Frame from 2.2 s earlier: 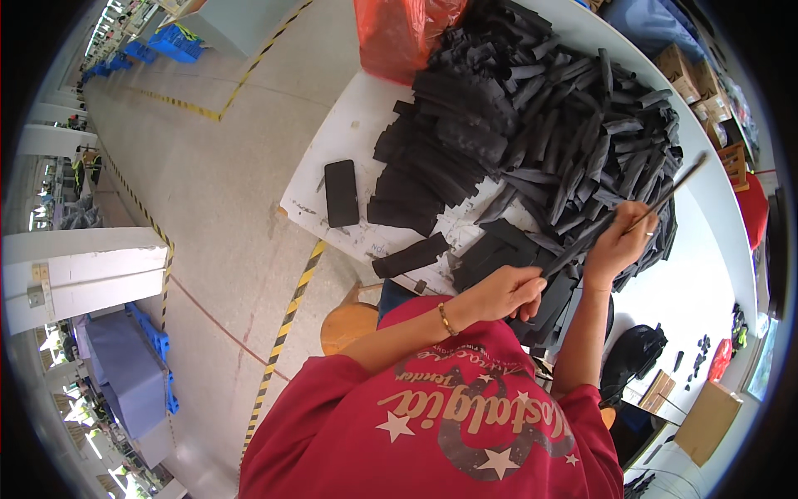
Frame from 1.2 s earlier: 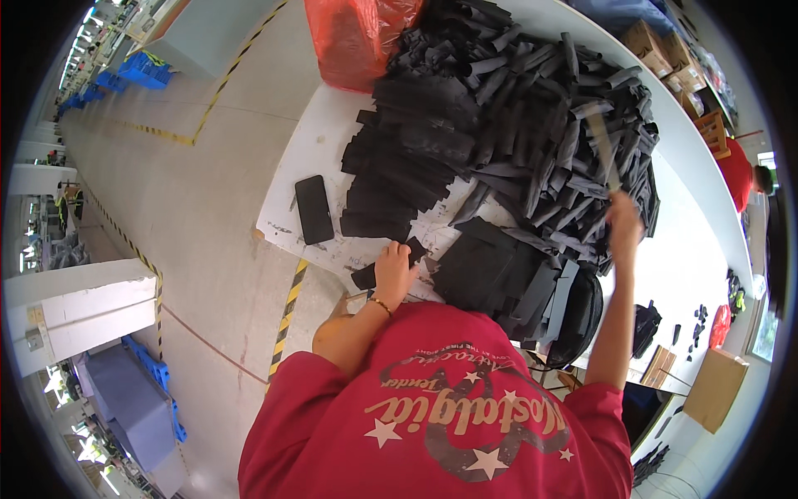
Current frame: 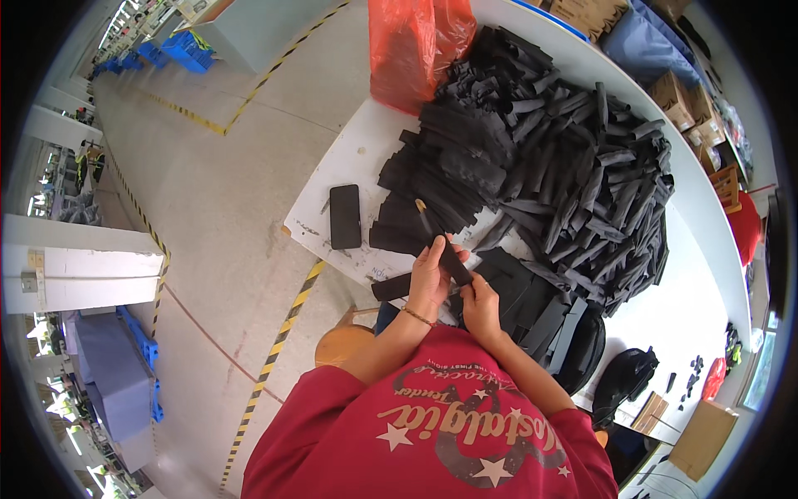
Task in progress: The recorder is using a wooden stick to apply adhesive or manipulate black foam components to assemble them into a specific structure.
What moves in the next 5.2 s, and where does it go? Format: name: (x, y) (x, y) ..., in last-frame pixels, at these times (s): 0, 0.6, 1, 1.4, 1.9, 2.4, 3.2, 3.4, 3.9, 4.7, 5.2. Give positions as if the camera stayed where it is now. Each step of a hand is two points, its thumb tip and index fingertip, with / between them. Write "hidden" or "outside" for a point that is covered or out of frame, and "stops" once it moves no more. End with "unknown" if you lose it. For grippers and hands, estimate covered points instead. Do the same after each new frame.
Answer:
flat wooden stick: (448, 249) (464, 238) (458, 266) (484, 308) (473, 303) (515, 256) (674, 232) (635, 193) (478, 287) (483, 288) (488, 286)
black fabric sleeve: (445, 249) (463, 236) (449, 244) (455, 252) (449, 256) (474, 274) (644, 219) (645, 214) hidden hidden hidden
black fabric sleeve: (394, 287) (394, 287) (394, 287) (394, 287) (394, 287) (394, 287) (407, 276) (406, 280) (408, 280) (425, 253) (432, 255)
left hand: (440, 238)/(448, 237) (458, 225)/(465, 227) (443, 214)/(447, 223) (453, 219)/(458, 234) (444, 224)/(454, 238) (437, 221)/(447, 233) (427, 278)/(419, 276) (421, 281)/(416, 273) (418, 272)/(411, 270) (432, 260)/(427, 254) (436, 257)/(436, 253)
right hand: (464, 288)/(463, 277) (471, 277)/(473, 280) (469, 297)/(469, 297) (502, 345)/(510, 346) (492, 339)/(496, 341) (478, 302)/(494, 283) (658, 215)/(655, 222) (626, 237)/(622, 240) (506, 315)/(506, 307) (517, 317)/(516, 308) (523, 318)/(521, 308)

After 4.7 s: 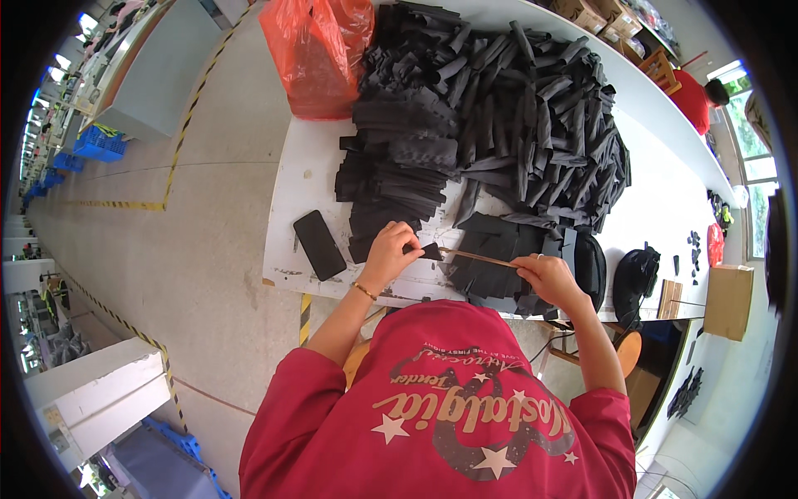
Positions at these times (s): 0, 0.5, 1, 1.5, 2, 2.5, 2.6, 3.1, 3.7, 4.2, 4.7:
flat wooden stick: (480, 258) (484, 255) (481, 257) (434, 223) (446, 269) (504, 192) (485, 191) (472, 212) (457, 235) (460, 233) (451, 239)
black fabric sleeve: (418, 252) (424, 251) (429, 246) (435, 220) (410, 219) (466, 227) (477, 229) (591, 144) hidden hidden hidden
black fabric sleeve: hidden hidden hidden hidden hidden hidden hidden hidden (393, 224) (396, 224) (417, 235)
left hand: (421, 252)/(414, 248) (424, 247)/(422, 243) (429, 244)/(428, 240) (427, 214)/(438, 213) (388, 187)/(398, 196) (448, 204)/(454, 212) (486, 228)/(481, 235) (437, 253)/(431, 256) (396, 233)/(392, 229) (397, 229)/(395, 224) (418, 235)/(417, 229)
right hand: (522, 272)/(517, 264) (528, 271)/(523, 263) (520, 270)/(515, 260) (459, 257)/(455, 249) (476, 302)/(479, 304) (478, 236)/(480, 234) (486, 230)/(486, 230) (609, 139)/(601, 142) (495, 245)/(496, 241) (501, 247)/(501, 242) (483, 250)/(479, 241)

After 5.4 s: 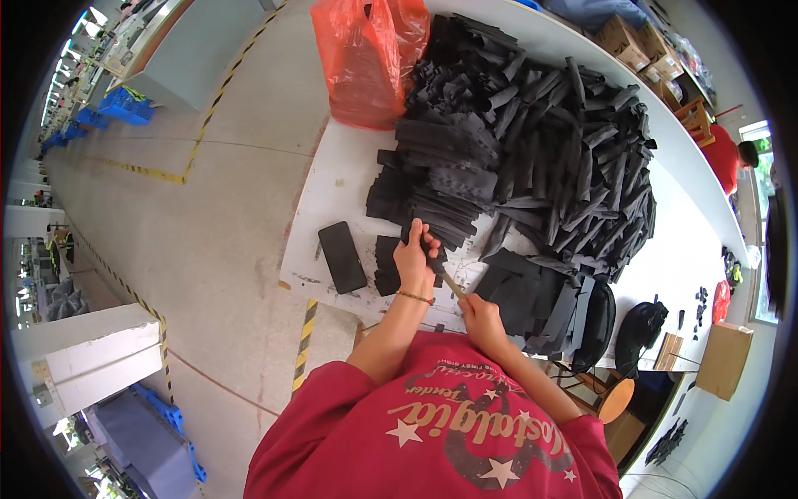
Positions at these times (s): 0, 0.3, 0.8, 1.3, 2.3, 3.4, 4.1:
flat wooden stick: (445, 277) (476, 323) (464, 255) (602, 191) (484, 260) (456, 295) (485, 213)
black fabric sleeve: (428, 252) (418, 245) (456, 272) (530, 256) hidden hidden hidden
black fabric sleeve: hidden hidden hidden hidden (421, 246) (419, 255) (491, 266)
left hand: (414, 219)/(424, 229) (394, 209)/(406, 224) (425, 229)/(436, 241) (516, 277)/(511, 292) (420, 249)/(416, 247) (402, 216)/(413, 223) (496, 278)/(490, 289)
right hand: (464, 303)/(467, 305) (500, 347)/(509, 346) (470, 289)/(473, 281) (554, 231)/(552, 236) (527, 274)/(524, 264) (482, 327)/(486, 327) (503, 257)/(506, 255)

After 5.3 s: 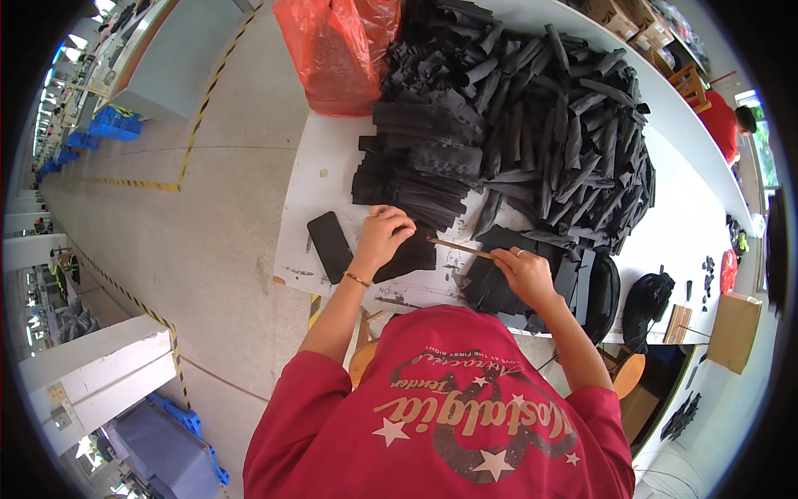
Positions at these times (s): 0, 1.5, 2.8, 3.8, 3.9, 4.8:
flat wooden stick: (464, 248) (457, 298) (542, 131) (459, 244) (444, 235) (441, 261)
black fabric sleeve: hidden hidden (407, 231) (449, 244) (437, 231) (419, 228)
left hand: (414, 232)/(412, 230) (374, 188)/(388, 201) (426, 233)/(423, 227) (449, 240)/(446, 235) (445, 231)/(433, 216) (401, 196)/(411, 205)
right hand: (497, 262)/(496, 252) (489, 334)/(501, 332) (563, 178)/(559, 178) (475, 259)/(473, 252) (463, 256)/(460, 249) (460, 287)/(465, 289)

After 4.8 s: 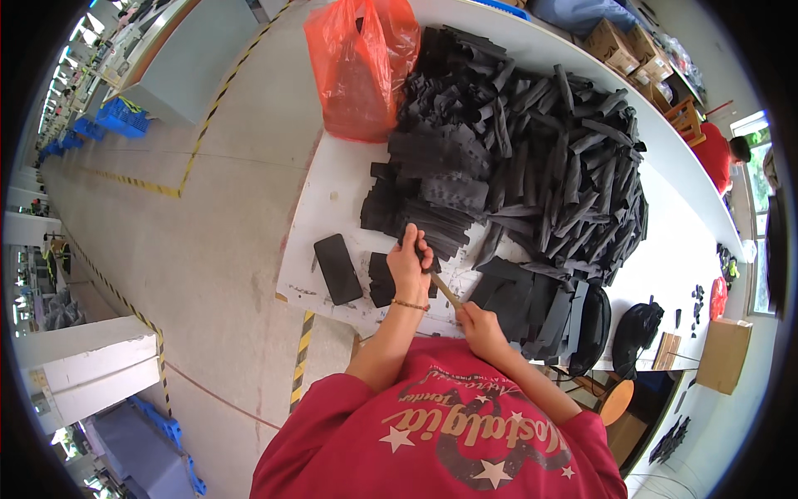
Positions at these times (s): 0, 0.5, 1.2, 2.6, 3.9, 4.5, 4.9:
flat wooden stick: (444, 288) (498, 242) (584, 161) hidden hidden hidden (574, 255)
black fabric sleeve: (424, 256) (464, 279) (521, 233) hidden hidden hidden hidden
pile of black fabric sleeves: (567, 172) (567, 172) (567, 172) (589, 154) (599, 152) (580, 150) (580, 150)
left hand: (409, 224)/(418, 234) (425, 231)/(437, 243) (507, 261)/(508, 276) (545, 151)/(558, 147) (547, 183)/(560, 174) (557, 229)/(575, 220) (452, 286)/(452, 282)
right hand: (461, 313)/(465, 316) (474, 301)/(481, 293) (541, 206)/(542, 209) (628, 182)/(643, 182) (612, 216)/(610, 208) (630, 244)/(628, 245) (600, 271)/(600, 270)

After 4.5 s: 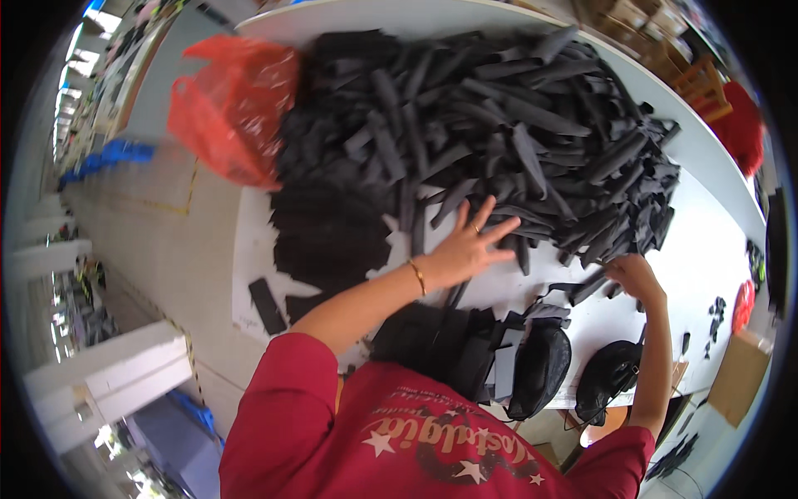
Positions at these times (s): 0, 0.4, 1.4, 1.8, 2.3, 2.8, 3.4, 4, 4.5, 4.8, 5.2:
flat wooden stick: hidden (503, 297) (351, 327) (326, 304) (343, 340) (345, 338) (403, 320) (436, 259) (416, 250) (492, 306) (443, 276)
black fabric sleeve: hidden hidden (331, 324) (318, 303) (329, 312) (329, 309) (358, 301) (383, 294) (397, 283) (404, 299) (390, 299)
left hand: (481, 265)/(506, 253) (353, 326)/(351, 324) (331, 320)/(330, 317) (313, 302)/(330, 295) (317, 282)/(328, 283) (323, 272)/(333, 287) (297, 254)/(324, 257) (381, 279)/(389, 285) (378, 271)/(400, 292) (349, 235)/(370, 236) (382, 283)/(394, 290)
right hand: (607, 273)/(607, 272) (533, 324)/(538, 319) (366, 343)/(369, 336) (344, 341)/(344, 332) (352, 366)/(361, 368) (357, 367)/(364, 369) (404, 366)/(407, 372) (425, 298)/(438, 298) (409, 294)/(411, 292) (435, 325)/(429, 327) (402, 314)/(400, 318)

